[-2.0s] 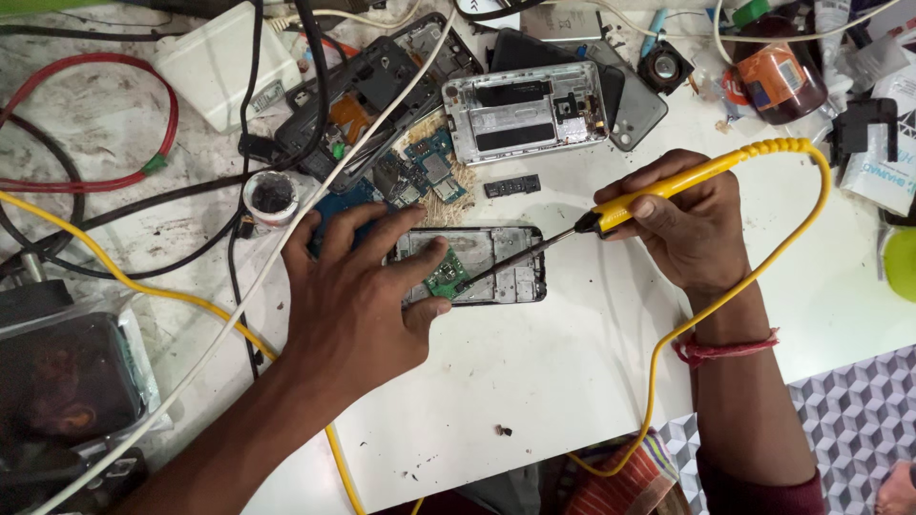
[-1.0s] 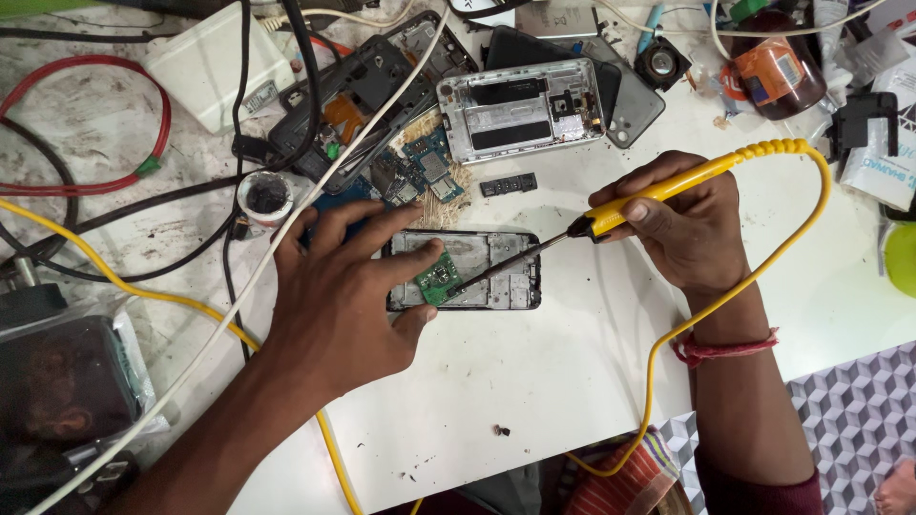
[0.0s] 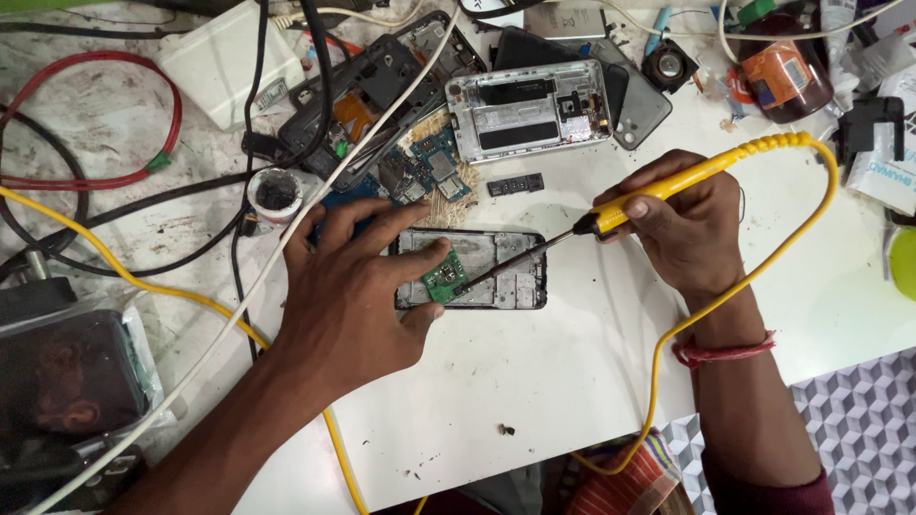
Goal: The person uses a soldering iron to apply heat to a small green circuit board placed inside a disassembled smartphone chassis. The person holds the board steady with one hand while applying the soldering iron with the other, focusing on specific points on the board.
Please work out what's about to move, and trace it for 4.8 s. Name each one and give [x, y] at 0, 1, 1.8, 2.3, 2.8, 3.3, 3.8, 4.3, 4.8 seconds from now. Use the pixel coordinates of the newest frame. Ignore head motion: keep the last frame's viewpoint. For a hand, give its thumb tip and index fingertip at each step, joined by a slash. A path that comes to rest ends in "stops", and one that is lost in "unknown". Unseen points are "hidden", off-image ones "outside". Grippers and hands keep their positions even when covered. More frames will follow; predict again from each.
yellow soldering iron: [637, 202] [625, 186] [644, 205] [653, 202] [648, 207] [647, 207] [641, 198] [638, 192] [642, 198]
right hand: [631, 201]/[630, 182] [623, 189]/[617, 180] [646, 216]/[648, 188] [658, 200]/[659, 190] [654, 205]/[656, 196] [654, 204]/[652, 199] [654, 187]/[631, 188] [636, 178]/[628, 189] [639, 197]/[631, 188]

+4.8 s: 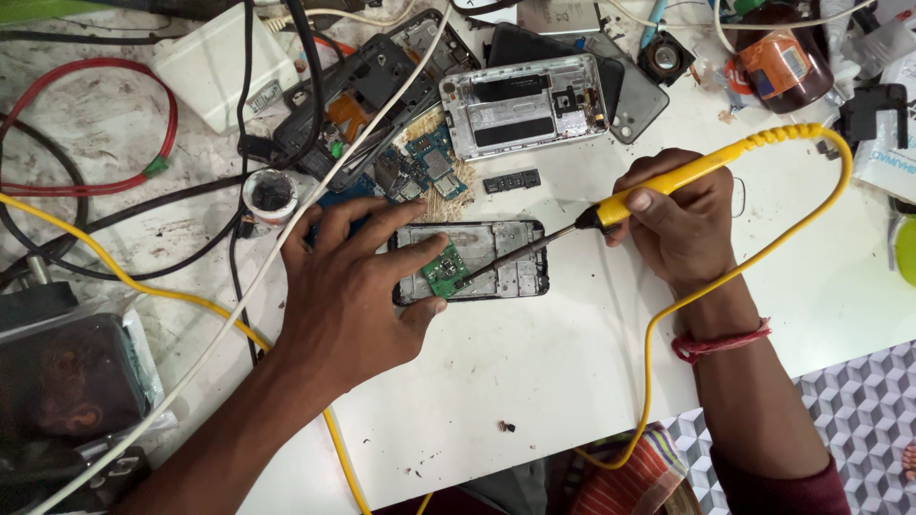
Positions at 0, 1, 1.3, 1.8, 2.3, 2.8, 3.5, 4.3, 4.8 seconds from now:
yellow soldering iron: [640, 195] [654, 227] [654, 230] [660, 220] [655, 225] [662, 226] [654, 219] [639, 185] [641, 187]
left hand: [434, 312]/[437, 248] [435, 311]/[439, 248] [434, 312]/[439, 249] [435, 310]/[447, 245] [452, 322]/[439, 253] [449, 318]/[440, 259] [449, 318]/[441, 269] stops
right hand: [636, 194]/[629, 185] [637, 227]/[648, 230] [640, 233]/[652, 233] [658, 213]/[660, 223] [651, 219]/[656, 233] [660, 217]/[665, 233] [637, 211]/[657, 228] [635, 178]/[621, 181] [636, 181]/[618, 184]

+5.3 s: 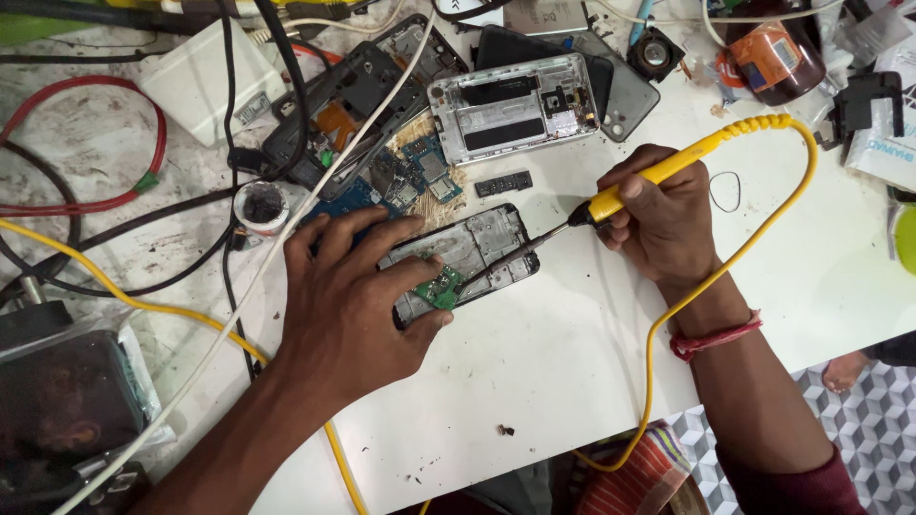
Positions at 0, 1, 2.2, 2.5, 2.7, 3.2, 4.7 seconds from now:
yellow soldering iron: [630, 186] [619, 170] [612, 169] [606, 167] [605, 170] stops
right hand: [627, 178]/[609, 188] [630, 167]/[615, 150] [631, 156]/[646, 106] [625, 153]/[647, 95] [625, 152]/[641, 103] [620, 157]/[632, 113] [625, 152]/[641, 111]

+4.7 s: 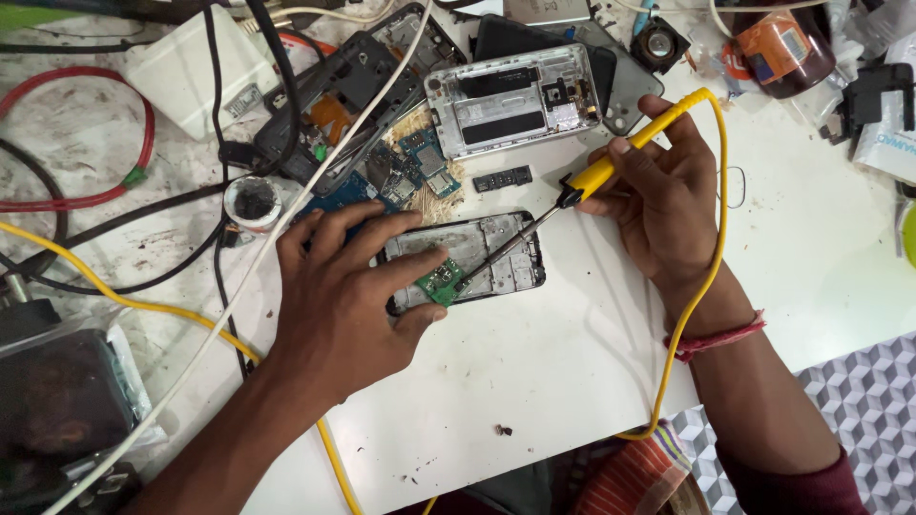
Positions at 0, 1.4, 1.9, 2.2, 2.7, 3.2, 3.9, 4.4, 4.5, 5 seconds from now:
yellow soldering iron: [604, 166] [605, 164] [602, 164] [599, 164] [602, 162] [599, 163] [587, 157] [579, 155] [584, 156] [604, 159]
left hand: [436, 317]/[440, 259] [438, 316]/[438, 262] [439, 316]/[437, 263] [437, 318]/[437, 266] [434, 318]/[437, 268] [436, 319]/[439, 269] [437, 319]/[442, 267] [435, 321]/[448, 264] [435, 321]/[446, 259] [417, 317]/[423, 246]
right hand: [625, 144]/[642, 101] [624, 139]/[647, 105] [619, 138]/[639, 109] [615, 143]/[632, 112] [619, 149]/[639, 107] [614, 145]/[633, 111] [598, 137]/[609, 107] [595, 132]/[595, 94] [604, 134]/[608, 90] [629, 135]/[644, 83]

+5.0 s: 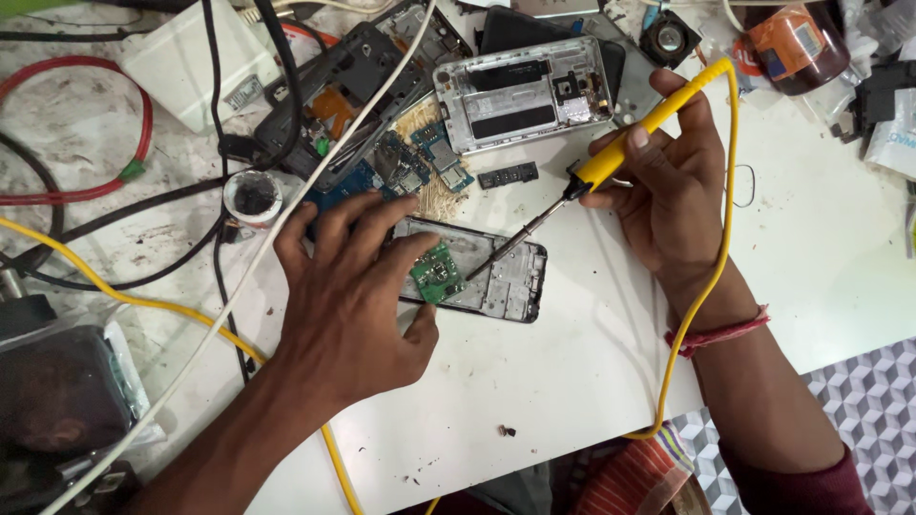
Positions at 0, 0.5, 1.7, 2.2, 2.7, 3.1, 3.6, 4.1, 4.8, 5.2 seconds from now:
yellow soldering iron: [613, 154] [626, 156] [668, 232] [666, 255] [642, 232] [616, 247] [577, 244] [544, 231] [548, 220] [553, 230]
left hand: [420, 313]/[428, 241] [415, 302]/[445, 239] [421, 275]/[461, 235] [422, 279]/[461, 235] [415, 281]/[461, 234] [403, 284]/[457, 232] [403, 289]/[451, 241] [401, 283]/[448, 241] [405, 282]/[445, 248] [409, 278]/[433, 268]
right hand: [640, 131]/[656, 77] [657, 135]/[690, 73] [703, 238]/[823, 170] [703, 258]/[819, 215] [664, 227]/[709, 201] [621, 238]/[686, 216] [568, 241]/[611, 198] [532, 237]/[561, 187] [543, 216]/[570, 178] [543, 225]/[570, 188]

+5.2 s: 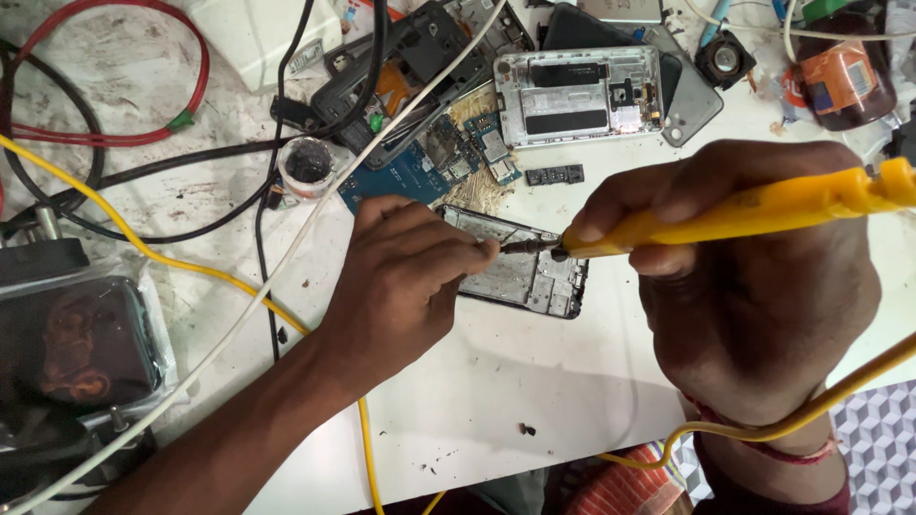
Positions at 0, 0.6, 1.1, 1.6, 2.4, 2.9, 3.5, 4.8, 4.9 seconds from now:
yellow soldering iron: [658, 229] [650, 229] [641, 224] [640, 188] [644, 217] [644, 237] [670, 254] [667, 284] [667, 277]
left hand: [457, 265]/[487, 256] [478, 276]/[490, 261] [475, 273]/[492, 262] [468, 260]/[478, 245] [458, 246]/[475, 210] [450, 252]/[475, 207] [454, 247]/[478, 205] [446, 256]/[478, 222] [446, 262]/[479, 228]
right hand: [648, 222]/[684, 188] [642, 228]/[686, 189] [631, 224]/[670, 188] [644, 201]/[680, 149] [661, 226]/[698, 208] [663, 235]/[693, 223] [723, 238]/[729, 248] [727, 231]/[727, 272] [729, 226]/[723, 247]

